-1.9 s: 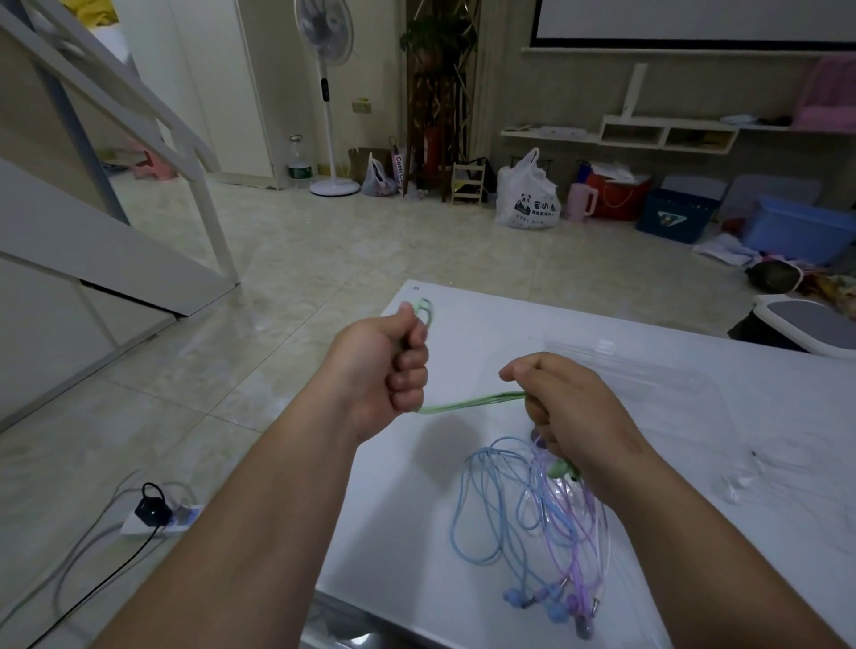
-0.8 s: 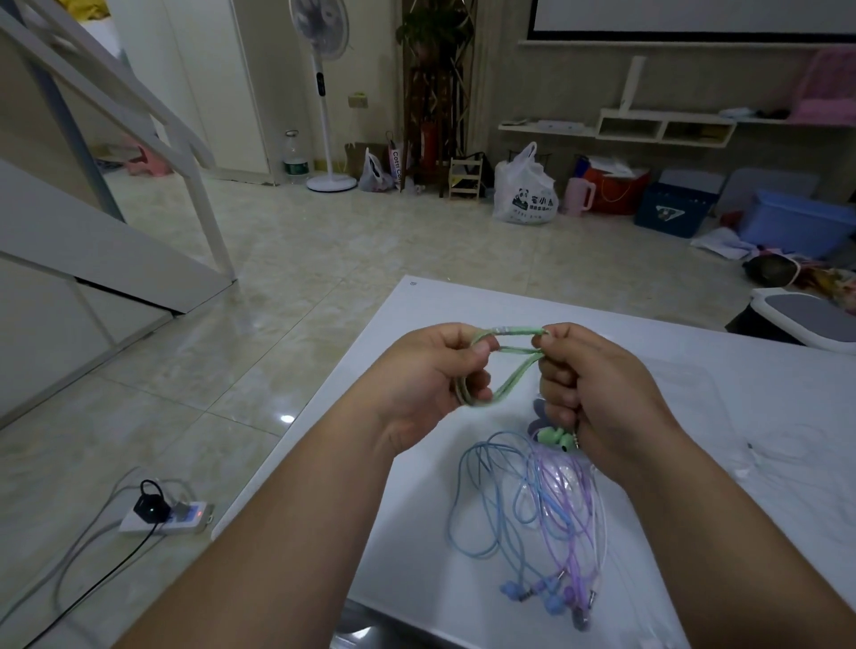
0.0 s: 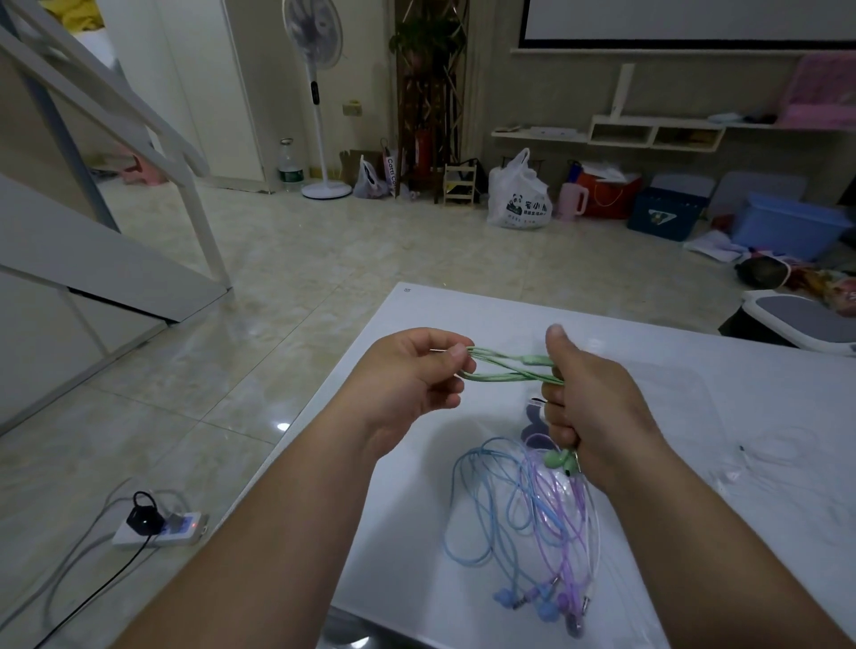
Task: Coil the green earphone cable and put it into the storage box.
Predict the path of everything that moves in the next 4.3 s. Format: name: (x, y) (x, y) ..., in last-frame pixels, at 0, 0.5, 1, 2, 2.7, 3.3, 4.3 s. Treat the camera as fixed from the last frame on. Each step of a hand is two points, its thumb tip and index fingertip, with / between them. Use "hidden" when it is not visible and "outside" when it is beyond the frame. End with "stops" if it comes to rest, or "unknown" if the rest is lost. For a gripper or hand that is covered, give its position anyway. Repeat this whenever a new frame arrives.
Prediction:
green earphones: (514, 367) (491, 392) (480, 409) (483, 403) (535, 377) (492, 397) (446, 513)
left hand: (462, 354)/(471, 350) (448, 369)/(459, 371) (445, 372)/(454, 374) (439, 365)/(444, 360) (486, 375)/(538, 362) (469, 375)/(496, 368) (430, 471)/(435, 438)
right hand: (552, 324)/(556, 376) (521, 369)/(499, 392) (485, 431)/(505, 464) (505, 416)/(498, 450) (537, 382)/(525, 409) (533, 391)/(510, 397) (598, 382)/(583, 382)

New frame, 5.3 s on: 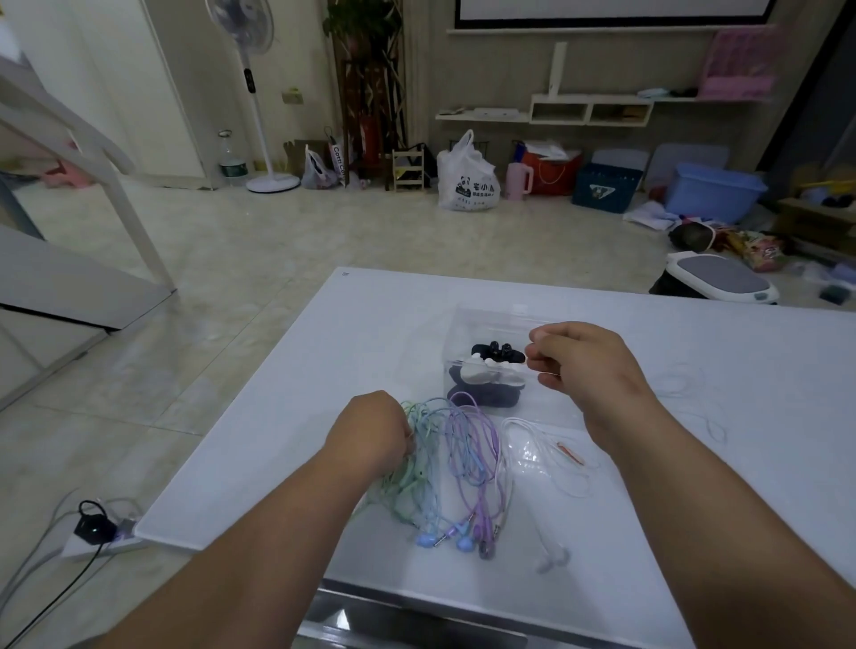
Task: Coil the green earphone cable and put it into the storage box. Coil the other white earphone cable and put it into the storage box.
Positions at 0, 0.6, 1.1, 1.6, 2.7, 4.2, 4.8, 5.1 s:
green earphones: (405, 475) (416, 480) (443, 481) (441, 473) (433, 475) stops
white earphones: (682, 404) (682, 404) (682, 404) (682, 404) (682, 404) (562, 364) (406, 363) (365, 373)
left hand: (406, 438)/(401, 440) (401, 434)/(405, 441) (447, 430)/(445, 433) (430, 435)/(439, 436) (511, 394)/(530, 392) (546, 393)/(558, 387) (378, 369)/(370, 345) (331, 369)/(335, 367)
right hand: (538, 343)/(530, 339) (560, 353)/(549, 349) (563, 359)/(553, 356) (573, 361)/(564, 360) (650, 434)/(663, 385) (569, 325)/(574, 331) (431, 348)/(427, 342) (387, 358)/(385, 356)

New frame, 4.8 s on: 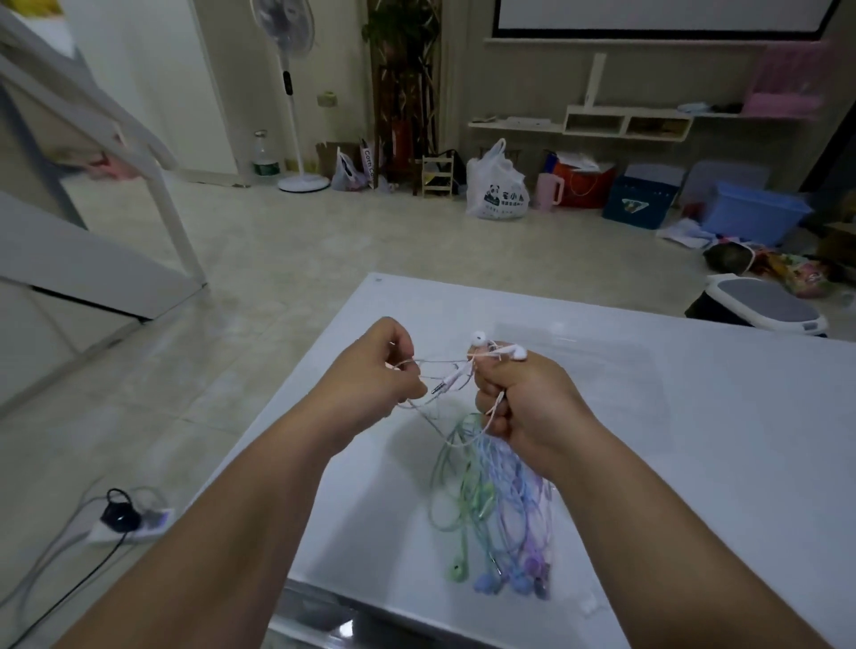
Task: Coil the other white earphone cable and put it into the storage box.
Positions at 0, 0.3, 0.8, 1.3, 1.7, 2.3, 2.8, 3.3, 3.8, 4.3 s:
white earphones: (451, 381) (387, 386) (389, 393) (385, 393) (366, 390) (349, 394) (384, 393) (390, 395) (370, 380) (349, 377)
left hand: (419, 385)/(413, 360) (369, 381)/(374, 380) (413, 399)/(397, 397) (396, 399)/(394, 397) (372, 347)/(369, 348) (336, 313)/(329, 326) (420, 429)/(401, 391) (418, 419)/(423, 389) (385, 345)/(386, 367) (364, 340)/(361, 362)
right hand: (474, 366)/(472, 360) (426, 373)/(427, 372) (428, 385)/(428, 377) (417, 385)/(418, 380) (411, 400)/(395, 399) (441, 370)/(422, 381) (433, 355)/(413, 367) (435, 345)/(416, 363) (435, 367)/(442, 384) (437, 386)/(415, 402)

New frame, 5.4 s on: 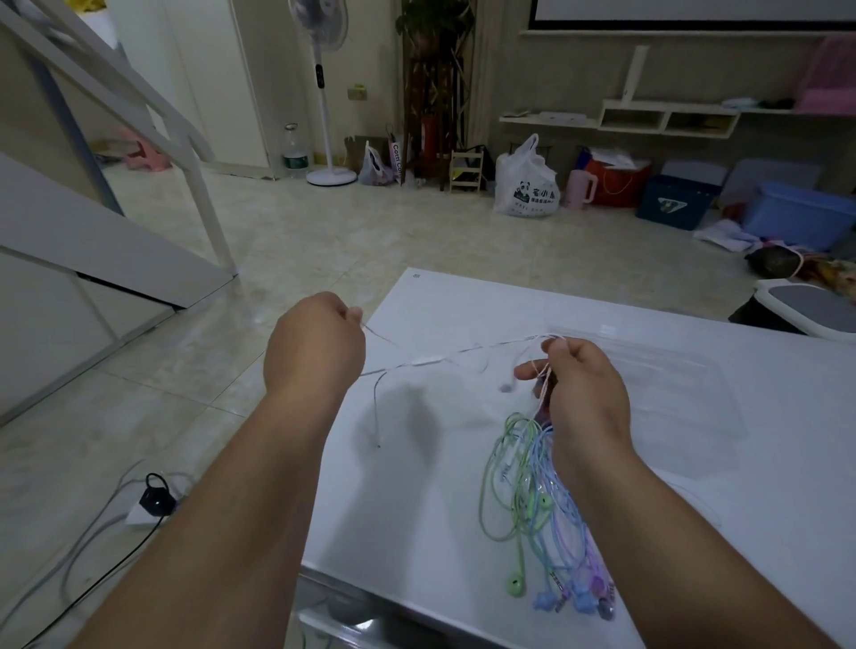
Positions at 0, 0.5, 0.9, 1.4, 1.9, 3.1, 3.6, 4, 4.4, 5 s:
white earphones: (452, 359) (475, 394) (480, 383) (433, 375) (423, 405) (430, 358) (442, 361) (427, 417) (455, 358) (433, 374)
left hand: (346, 303)/(344, 326) (449, 405)/(464, 381) (457, 379)/(460, 388) (423, 334)/(439, 346) (422, 365)/(440, 378) (375, 305)/(381, 313) (366, 310)/(372, 299) (379, 343)/(368, 331) (360, 330)/(357, 333) (337, 302)/(349, 292)
right hand: (556, 343)/(538, 347) (512, 342)/(501, 346) (529, 336)/(501, 341) (478, 378)/(481, 395) (448, 384)/(448, 381) (542, 332)/(537, 366) (578, 346)/(587, 348) (500, 398)/(516, 413) (611, 335)/(591, 343) (636, 347)/(648, 349)

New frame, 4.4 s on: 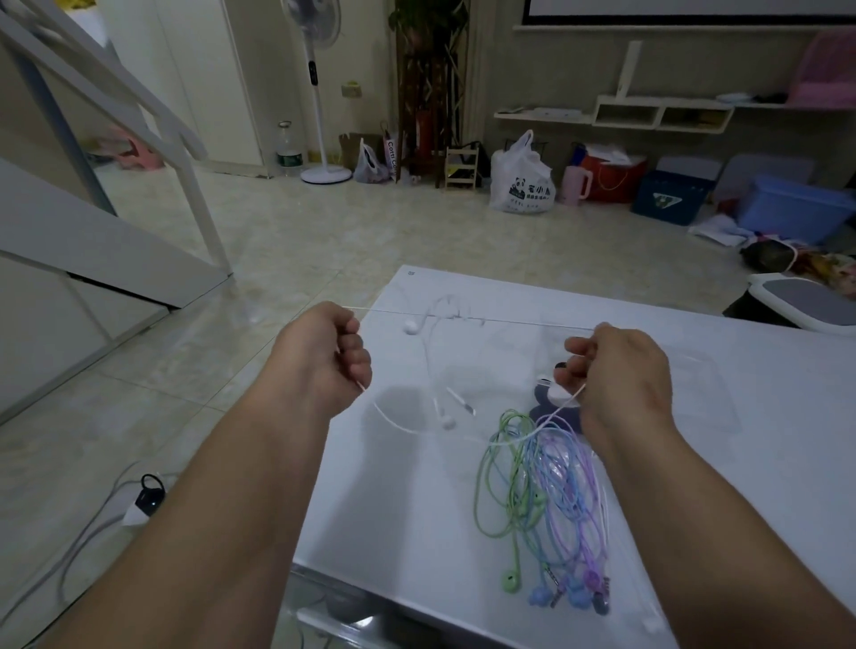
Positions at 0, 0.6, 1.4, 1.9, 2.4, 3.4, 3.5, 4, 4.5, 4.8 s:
white earphones: (448, 355) (426, 371) (447, 392) (426, 368) (436, 361) (443, 394) (435, 391) (433, 374) (418, 367) (426, 361)
left hand: (352, 328)/(349, 331) (328, 301)/(341, 290) (365, 330)/(384, 301) (383, 326)/(400, 335) (388, 325)/(397, 332) (453, 358)/(459, 365) (439, 350)/(445, 374) (409, 305)/(427, 309) (361, 290)/(369, 288) (366, 330)/(389, 266)
right hand: (603, 330)/(584, 339) (629, 342)/(640, 344) (563, 308)/(583, 322) (502, 348)/(498, 311) (454, 382)/(448, 390) (502, 363)/(499, 355) (499, 361)/(490, 345) (492, 347)/(472, 360) (441, 384)/(447, 420) (453, 361)/(450, 391)

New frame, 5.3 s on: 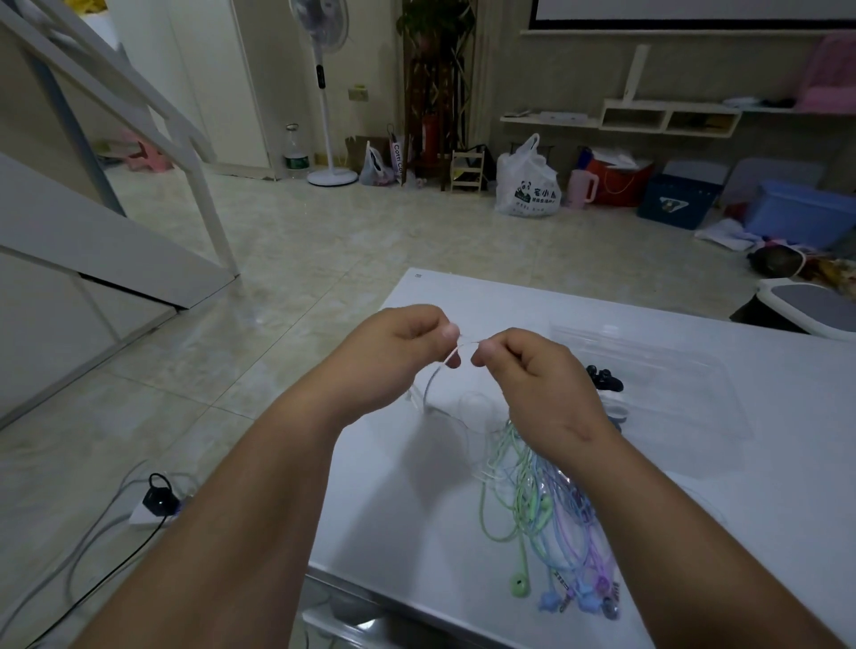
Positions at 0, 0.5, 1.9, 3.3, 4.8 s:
white earphones: (444, 375) (447, 317) (434, 295) (450, 354) (454, 367)
left hand: (453, 325)/(450, 359) (353, 254)/(371, 278) (364, 257)/(386, 273) (437, 309)/(447, 319) (431, 370)/(472, 322)
right hand: (485, 339)/(474, 362) (492, 362)/(477, 362) (502, 341)/(490, 350) (506, 336)/(491, 355) (506, 333)/(496, 360)

